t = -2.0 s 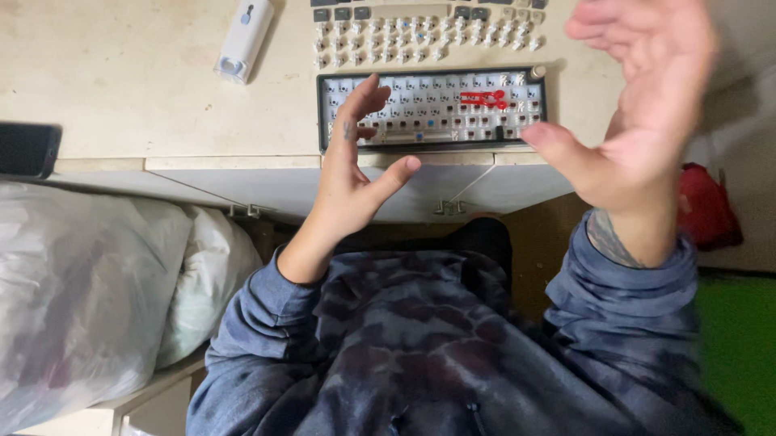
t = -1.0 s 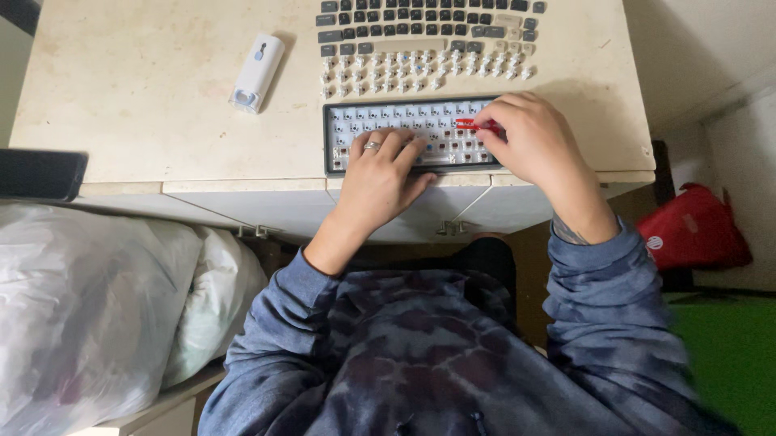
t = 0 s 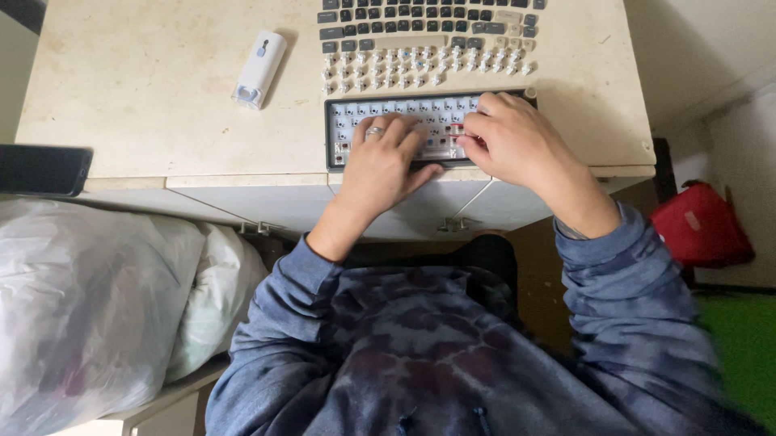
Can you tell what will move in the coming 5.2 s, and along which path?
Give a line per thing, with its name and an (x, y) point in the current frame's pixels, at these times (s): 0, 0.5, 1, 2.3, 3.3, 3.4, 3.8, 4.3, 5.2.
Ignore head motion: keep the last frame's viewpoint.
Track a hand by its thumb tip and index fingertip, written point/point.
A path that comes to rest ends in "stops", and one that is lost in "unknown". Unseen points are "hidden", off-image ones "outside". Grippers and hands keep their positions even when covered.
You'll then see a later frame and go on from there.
red switch puller: (468, 131) (456, 129) (456, 126) (459, 121) (486, 56) (485, 52) (483, 47) (480, 44) (491, 55)
small white keyboard switch: hidden hidden hidden (459, 126) (472, 63) (470, 60) (462, 56) (454, 49) (455, 65)
left hand: (437, 171)/(422, 134) (442, 174)/(411, 101) (442, 173)/(417, 107) (448, 169)/(437, 127) (385, 62)/(385, 47) (395, 50)/(394, 42) (437, 58)/(440, 50) (451, 68)/(454, 56) (443, 79)/(437, 66)
right hand: (460, 141)/(472, 133) (462, 139)/(470, 130) (461, 132)/(470, 119) (464, 123)/(468, 112) (476, 66)/(473, 53) (474, 65)/(472, 52) (474, 65)/(469, 51) (468, 64)/(466, 49) (474, 67)/(478, 50)

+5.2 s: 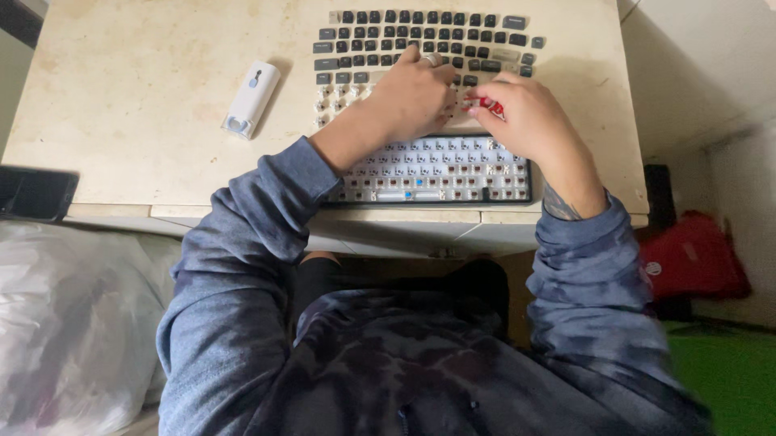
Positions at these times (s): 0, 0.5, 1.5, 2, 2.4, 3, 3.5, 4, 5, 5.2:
red switch puller: (489, 105) (485, 106) (504, 119) (500, 142) (511, 125) (430, 161) (425, 162) (421, 161) (423, 155) (428, 148)
black-framed keyboard without keycaps: (428, 170) (428, 170) (426, 169) (396, 167) (379, 165) stops
left hand: (441, 121)/(435, 109) (437, 113)/(433, 106) (404, 218)/(405, 122) (377, 210)/(380, 121) (394, 209)/(386, 145) (417, 199)/(413, 187) (412, 196)/(376, 151) stops
right hand: (472, 113)/(476, 96) (470, 115)/(475, 99) (493, 122)/(492, 104) (487, 142)/(487, 123) (494, 126)/(495, 104) (422, 172)/(428, 152) (430, 168)/(429, 150) (426, 169)/(430, 142) (423, 166)/(425, 148) (425, 161)/(427, 142)

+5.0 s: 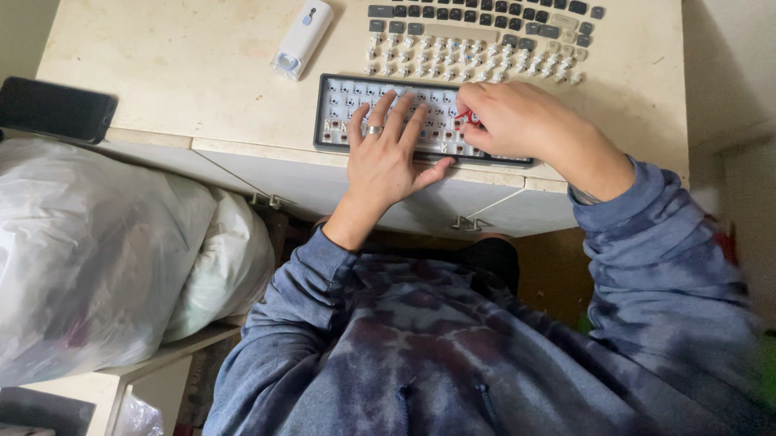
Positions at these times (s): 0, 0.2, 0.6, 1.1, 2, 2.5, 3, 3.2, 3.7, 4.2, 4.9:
red switch puller: (468, 116) (474, 109) (509, 74) (542, 72) (544, 76) (550, 78) (552, 79) (550, 76) (544, 65) (525, 59) (529, 58)
small white keyboard switch: (460, 124) (465, 116) (488, 78) (519, 70) (521, 70) hidden hidden hidden hidden hidden hidden
left hand: (450, 159)/(420, 105) (451, 159)/(421, 105) (449, 155)/(419, 104) (478, 104)/(478, 80) (509, 70)/(508, 59) (513, 60)/(508, 57) (516, 62)/(510, 58) (513, 53)/(509, 48) (446, 81)/(445, 62) (458, 174)/(444, 85) (460, 172)/(449, 86)
right hand: (466, 128)/(470, 109) (470, 123)/(475, 102) (496, 85)/(503, 66) (527, 82)/(536, 65) (528, 79)/(543, 65) (533, 78)/(549, 64) (535, 78)/(551, 66) (534, 77)/(546, 65) (520, 82)/(524, 67) (513, 74)/(527, 66) (519, 73)/(525, 58)

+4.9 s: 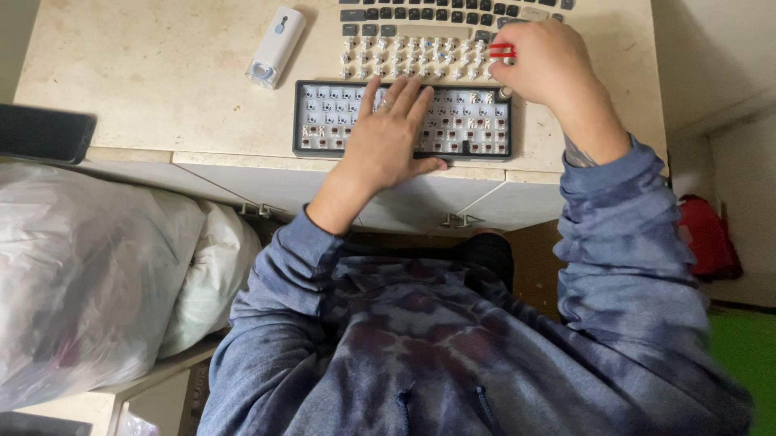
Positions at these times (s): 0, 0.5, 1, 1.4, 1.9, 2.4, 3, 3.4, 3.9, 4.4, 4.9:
red switch puller: (503, 51) (474, 104) (471, 114) (468, 112) (463, 119) (458, 113) (476, 93) (492, 93) (504, 96) (520, 75) (510, 86)
small white keyboard switch: hidden hidden (453, 119) (453, 119) (453, 119) (453, 119) (461, 101) (467, 96) (473, 97) (481, 90) (489, 83)
left hand: (443, 169)/(425, 85) (420, 161)/(389, 80) (441, 163)/(411, 80) (448, 162)/(412, 82) (448, 158)/(412, 83) (449, 158)/(414, 83) (449, 156)/(415, 81) (451, 113)/(448, 88) (467, 108)/(466, 93) (464, 98)/(464, 86) (476, 97)/(475, 81)
right hand: (494, 67)/(500, 51) (460, 118)/(462, 96) (460, 127)/(460, 105) (459, 125)/(461, 106) (455, 126)/(461, 111) (455, 128)/(461, 108) (466, 106)/(470, 90) (475, 106)/(477, 86) (485, 110)/(485, 90) (499, 90)/(509, 74) (491, 88)/(514, 83)

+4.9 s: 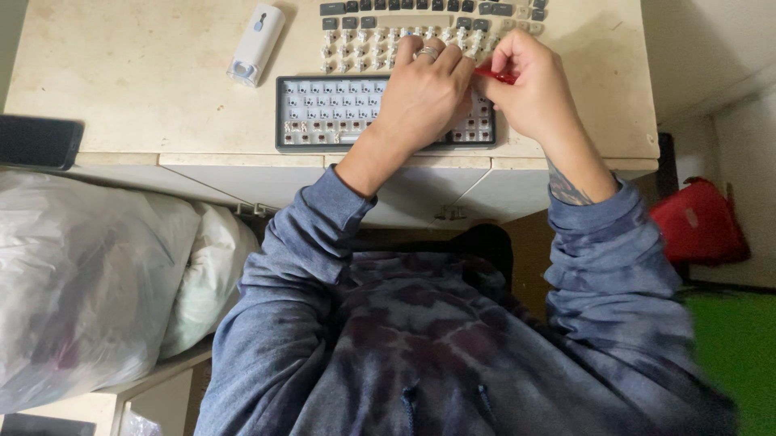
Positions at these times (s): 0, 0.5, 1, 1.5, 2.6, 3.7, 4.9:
red switch puller: (496, 75) (498, 71) (520, 57) (505, 56) (555, 27) (457, 115) (457, 112)
left hand: (461, 87)/(460, 71) (469, 90)/(468, 67) (479, 96)/(472, 55) (491, 153)/(454, 63) (486, 161)/(450, 71) (438, 159)/(406, 78) (444, 157)/(410, 76)
right hand: (477, 77)/(500, 71) (479, 73)/(504, 68) (500, 59)/(519, 57) (487, 56)/(511, 56) (538, 25)/(552, 25) (457, 119)/(458, 114) (457, 117)/(461, 100)

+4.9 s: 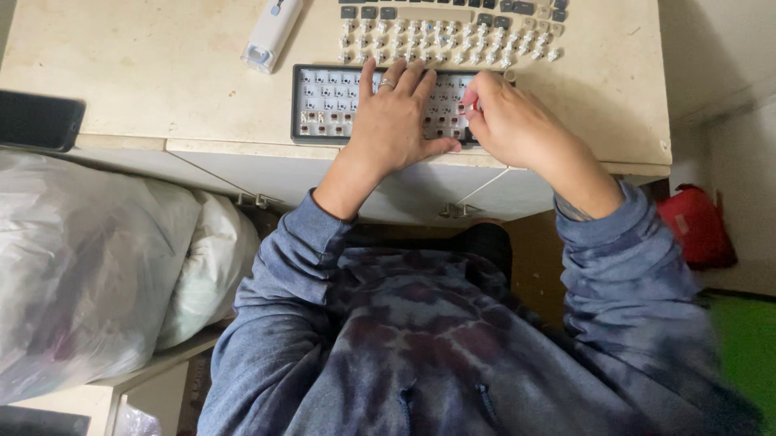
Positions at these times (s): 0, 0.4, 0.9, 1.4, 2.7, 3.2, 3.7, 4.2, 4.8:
red switch puller: (472, 107) (473, 100) (466, 100) (476, 90) (525, 93) (534, 100) (537, 89) (546, 103) (535, 107)
small white keyboard switch: (464, 109) (464, 109) (464, 109) (472, 97) (500, 86) (504, 92) (512, 77) (501, 77) (503, 88)
left hand: (457, 151)/(427, 69) (458, 150)/(427, 70) (458, 148)/(427, 69) (459, 150)/(426, 69) (492, 97)/(492, 84) (497, 104)/(499, 86) (500, 89)/(503, 74) (494, 81)/(490, 70) (500, 102)/(496, 85)
right hand: (472, 112)/(476, 95) (471, 113)/(479, 89) (465, 115)/(477, 95) (472, 106)/(487, 86) (511, 105)/(515, 83) (516, 111)/(520, 84) (521, 104)/(528, 75) (530, 109)/(543, 91) (506, 103)/(513, 86)

